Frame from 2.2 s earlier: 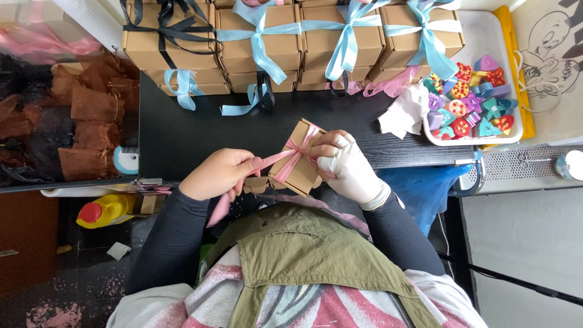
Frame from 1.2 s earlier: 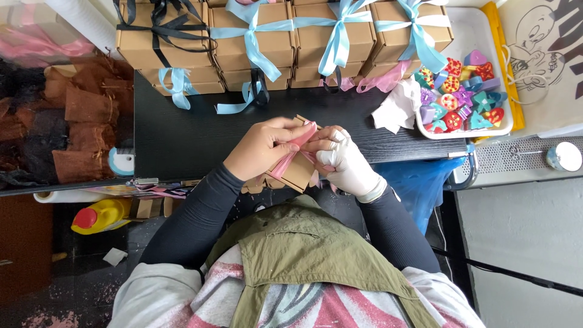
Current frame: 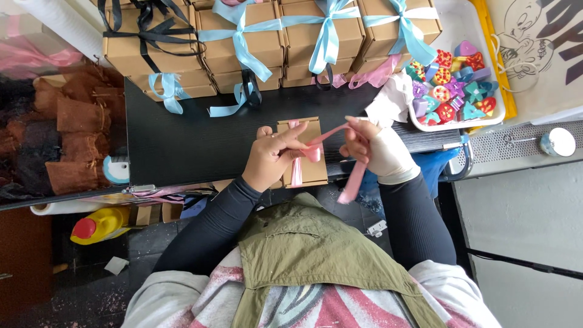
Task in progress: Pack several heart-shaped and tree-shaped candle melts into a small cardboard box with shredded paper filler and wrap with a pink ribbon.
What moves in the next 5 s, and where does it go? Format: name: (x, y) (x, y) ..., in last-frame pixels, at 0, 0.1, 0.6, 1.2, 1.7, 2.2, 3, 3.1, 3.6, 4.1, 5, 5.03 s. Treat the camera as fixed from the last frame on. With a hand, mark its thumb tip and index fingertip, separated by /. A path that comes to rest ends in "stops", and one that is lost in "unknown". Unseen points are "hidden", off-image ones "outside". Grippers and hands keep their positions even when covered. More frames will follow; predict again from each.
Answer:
small closed cardboard box: (302, 153) (302, 153) (296, 148) (297, 153) (295, 157) (300, 153) (311, 139) (311, 137) (314, 99) (327, 10) (403, 2) (403, 2)
pink satin ribbon: (308, 147) (307, 148) (294, 149) (295, 152) (296, 151) (294, 150) (314, 142) (319, 142) (324, 99) outside (415, 2) (415, 2)
left hand: (303, 151)/(304, 126) (299, 152)/(301, 120) (296, 145)/(295, 138) (295, 147)/(300, 143) (298, 149)/(291, 129) (261, 147)/(240, 130) (283, 170)/(283, 161) (269, 161)/(269, 156) (232, 145)/(232, 144) (236, 145)/(235, 144) (206, 126)/(206, 126) (207, 125)/(208, 125)
right hand: (352, 117)/(354, 139) (345, 114)/(338, 134) (295, 177)/(312, 185) (300, 150)/(320, 150) (299, 167)/(302, 147) (323, 150)/(331, 149) (322, 166)/(309, 124) (324, 168)/(309, 116) (332, 131)/(301, 77) (346, 12)/(320, 6) (311, 175)/(304, 169) (307, 172)/(301, 167)

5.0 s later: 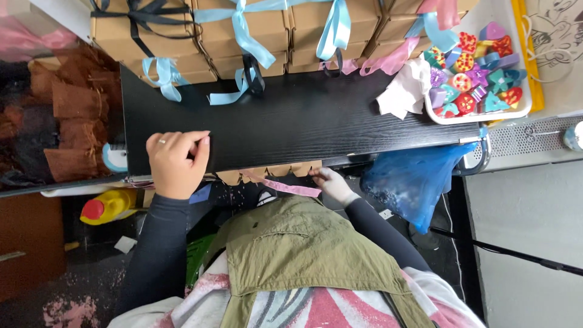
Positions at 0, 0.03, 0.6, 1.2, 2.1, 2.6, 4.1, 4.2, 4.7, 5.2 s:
open cardboard box with hinged lid: hidden hidden hidden (339, 175) (339, 180) (294, 108) stops
blue plastic bag: (412, 182) (412, 182) (412, 182) (412, 182) (412, 182) (412, 182) (435, 185) (435, 184) (419, 182) (423, 184)
left hand: (206, 138)/(206, 138) (207, 137)/(207, 137) (213, 135)/(213, 135) (227, 142)/(227, 142) (314, 184)/(319, 164) (261, 113)/(241, 91) (389, 214)/(395, 197) (383, 202)/(382, 186) (361, 195)/(379, 176) (369, 190)/(383, 165)
right hand: (316, 181)/(309, 174) (313, 178)/(307, 171) (306, 163)/(304, 162) (361, 169)/(351, 167) (442, 216)/(414, 229) (423, 173)/(465, 170) (418, 170)/(400, 177) (419, 172)/(400, 177) (369, 197)/(378, 185) (379, 187)/(379, 179)

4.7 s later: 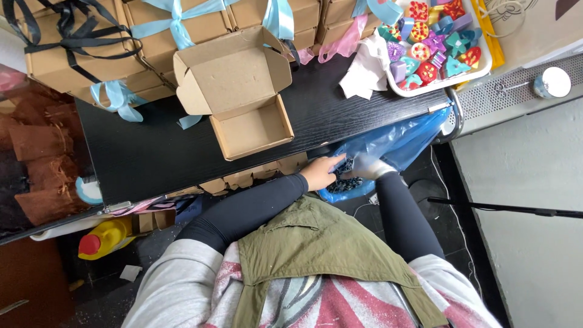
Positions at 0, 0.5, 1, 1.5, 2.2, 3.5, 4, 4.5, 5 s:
bunch of shredded paper filler: hidden (342, 159) (345, 163) (341, 163) (389, 149) (358, 165) (380, 159) (391, 154) (356, 166)
left hand: (332, 175)/(346, 153) (334, 168)/(343, 140) (337, 170)/(331, 164) (333, 170)/(338, 157) (330, 171)/(335, 164) (338, 169)/(337, 166) (343, 167)/(334, 172) (335, 164)/(332, 156) (332, 162)/(339, 159)
right hand: (343, 176)/(351, 162) (348, 164)/(348, 156) (351, 166)/(345, 149) (344, 157)/(337, 153) (412, 131)/(403, 131) (353, 169)/(362, 160) (380, 158)/(385, 152) (389, 150)/(394, 150) (368, 159)/(361, 159)

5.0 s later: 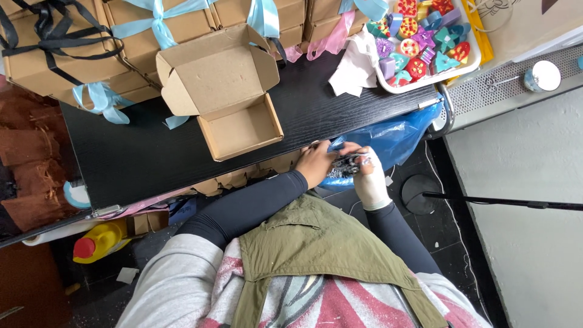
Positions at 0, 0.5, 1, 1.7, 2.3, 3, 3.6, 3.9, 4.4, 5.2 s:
bunch of shredded paper filler: (351, 164) (383, 158) (411, 151) (375, 157) (438, 149) (383, 149) (414, 155) (457, 147) (380, 156) (355, 163)
blue plastic bag: (381, 143) (380, 141) (376, 143) (379, 138) (375, 145) (374, 146) (378, 146) (373, 149) (368, 148) (378, 146)
left hand: (328, 161)/(335, 157) (348, 167)/(347, 155) (341, 166)/(339, 151) (338, 165)/(341, 160) (328, 163)/(330, 164) (343, 163)/(343, 156) (344, 167)/(334, 169) (334, 164)/(326, 166) (323, 162)/(321, 161) (324, 162)/(336, 150)
right hand: (363, 157)/(356, 156) (392, 148)/(387, 143) (436, 133)/(422, 142) (401, 134)/(388, 145) (485, 134)/(462, 136) (376, 152)/(384, 136) (421, 155)/(415, 147) (458, 149)/(458, 150) (380, 147)/(377, 134) (357, 160)/(349, 153)

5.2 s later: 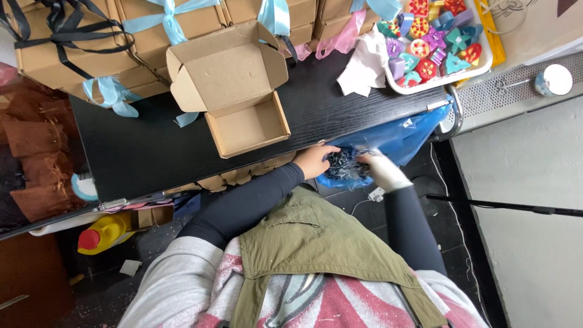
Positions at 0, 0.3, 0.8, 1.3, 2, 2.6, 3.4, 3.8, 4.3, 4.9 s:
open cardboard box with hinged lid: (240, 101) (240, 101) (240, 101) (207, 112) (188, 138) (188, 138) (246, 127) (258, 124) (257, 129) (257, 129)
bunch of shredded paper filler: (359, 164) (390, 178) (321, 180) (285, 160) (288, 131) (271, 140) (191, 161) (267, 148) (261, 150) (269, 151)
blue plastic bag: (383, 148) (381, 147) (366, 162) stops
left hand: (327, 162)/(340, 149) (342, 168)/(349, 162) (313, 132)/(342, 154) (264, 122)/(273, 116) (279, 104)/(292, 97) (248, 103)/(265, 117) (162, 138)/(158, 115) (269, 161)/(283, 117) (221, 191)/(232, 159) (259, 203)/(257, 161)
right hand: (361, 161)/(353, 153) (398, 159)/(391, 158) (322, 172)/(317, 159) (320, 149)/(274, 138) (310, 150)/(319, 101) (281, 152)/(286, 130) (282, 169)/(281, 160) (290, 172)/(289, 158) (278, 182)/(276, 149) (291, 194)/(286, 160)

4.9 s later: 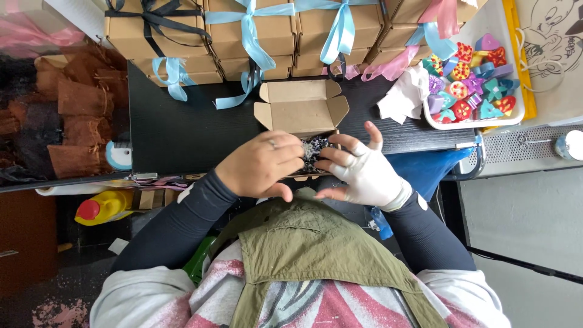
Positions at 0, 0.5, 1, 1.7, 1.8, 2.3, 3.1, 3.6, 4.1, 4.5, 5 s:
open cardboard box with hinged lid: (302, 130) (305, 129) (305, 129) (305, 129) (305, 129) (314, 119) (310, 104) (307, 96) stops
bunch of shredded paper filler: (309, 153) (308, 151) (306, 153) (308, 152) (308, 152) (317, 138) (309, 127) (307, 120) stops
white tissue: (404, 96) (404, 96) (404, 96) (404, 96) (404, 96) (382, 104) (387, 133) (385, 150) (382, 171) (379, 191) (364, 149)
purple heart-shaped candle melt: hidden hidden hidden hidden hidden (436, 103) (436, 103) (437, 100) (411, 124) (343, 164) (343, 162)
left hand: (296, 199)/(297, 160) (294, 199)/(294, 163) (297, 187)/(283, 155) (293, 184)/(280, 175) (290, 180)/(284, 173) (301, 168)/(292, 165) (293, 160)/(283, 154) (294, 155)/(288, 128) (328, 169)/(331, 143) (343, 186)/(353, 150) (342, 180)/(335, 130)
right hand: (318, 197)/(320, 165) (317, 190)/(322, 164) (317, 189)/(323, 158) (343, 157)/(357, 159) (378, 134)/(386, 139) (374, 128)/(371, 108) (381, 135)/(379, 130) (430, 103)/(453, 90) (405, 135)/(422, 121) (347, 179)/(359, 162) (395, 153)/(368, 138)

